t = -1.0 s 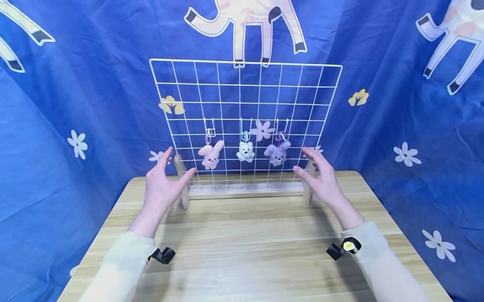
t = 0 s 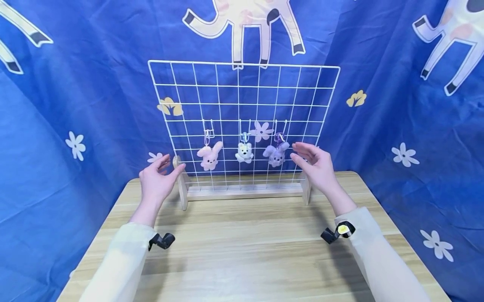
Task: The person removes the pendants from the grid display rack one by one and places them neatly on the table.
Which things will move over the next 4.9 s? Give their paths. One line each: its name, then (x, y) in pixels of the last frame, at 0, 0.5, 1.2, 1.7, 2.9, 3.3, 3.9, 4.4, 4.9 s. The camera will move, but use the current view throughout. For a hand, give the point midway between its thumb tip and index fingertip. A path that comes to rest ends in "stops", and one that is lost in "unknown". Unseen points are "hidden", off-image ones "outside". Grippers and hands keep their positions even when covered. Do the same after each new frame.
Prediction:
right hand: (282, 150) (277, 144) (273, 140) (272, 139) (268, 138) (269, 138) stops

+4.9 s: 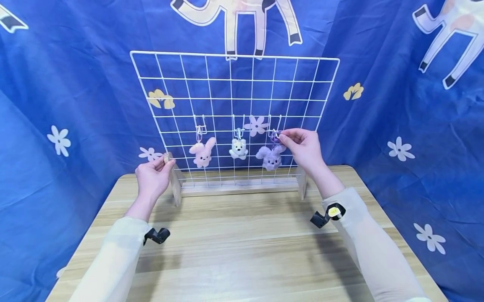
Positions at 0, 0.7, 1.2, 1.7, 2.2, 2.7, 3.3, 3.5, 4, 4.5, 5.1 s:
purple plush bunny pendant: (271, 157) (272, 160) (273, 162) (276, 165) (274, 174) (273, 184) (277, 193) (278, 196) (275, 206) (274, 216) (272, 227)
right hand: (267, 136) (270, 139) (271, 141) (274, 144) (270, 153) (270, 163) (275, 173) (274, 177) (272, 188) (271, 200) (267, 211)

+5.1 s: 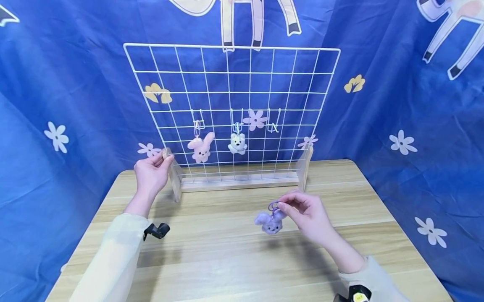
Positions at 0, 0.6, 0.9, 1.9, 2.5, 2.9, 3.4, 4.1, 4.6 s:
right hand: (266, 206) (264, 211) (263, 215) (265, 210) (261, 204) (260, 203) (259, 202) stops

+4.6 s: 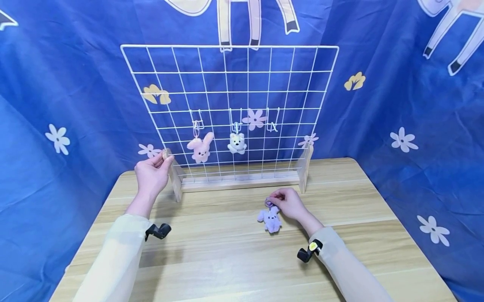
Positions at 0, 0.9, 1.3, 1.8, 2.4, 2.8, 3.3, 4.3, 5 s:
right hand: (257, 200) (260, 198) (259, 192) (252, 174) (242, 160) (234, 151) (228, 140) (220, 130) (223, 129)

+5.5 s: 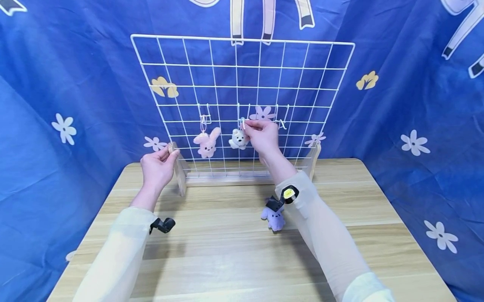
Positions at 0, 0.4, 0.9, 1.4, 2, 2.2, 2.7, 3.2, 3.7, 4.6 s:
white plush puppy pendant: (238, 139) (239, 139) (239, 140) (241, 143) (242, 147) (242, 147) (243, 149) (244, 151) (243, 155) (247, 174)
right hand: (230, 124) (229, 123) (230, 125) (231, 128) (232, 131) (232, 132) (233, 133) (234, 135) (234, 139) (238, 160)

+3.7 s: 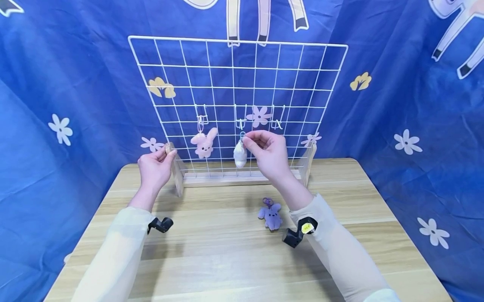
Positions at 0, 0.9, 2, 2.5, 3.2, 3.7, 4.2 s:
white plush puppy pendant: (240, 154) (244, 173) (244, 201) (244, 210) (246, 221) (246, 227) (244, 221)
right hand: (230, 139) (235, 160) (234, 191) (235, 201) (235, 213) (235, 218) (234, 212)

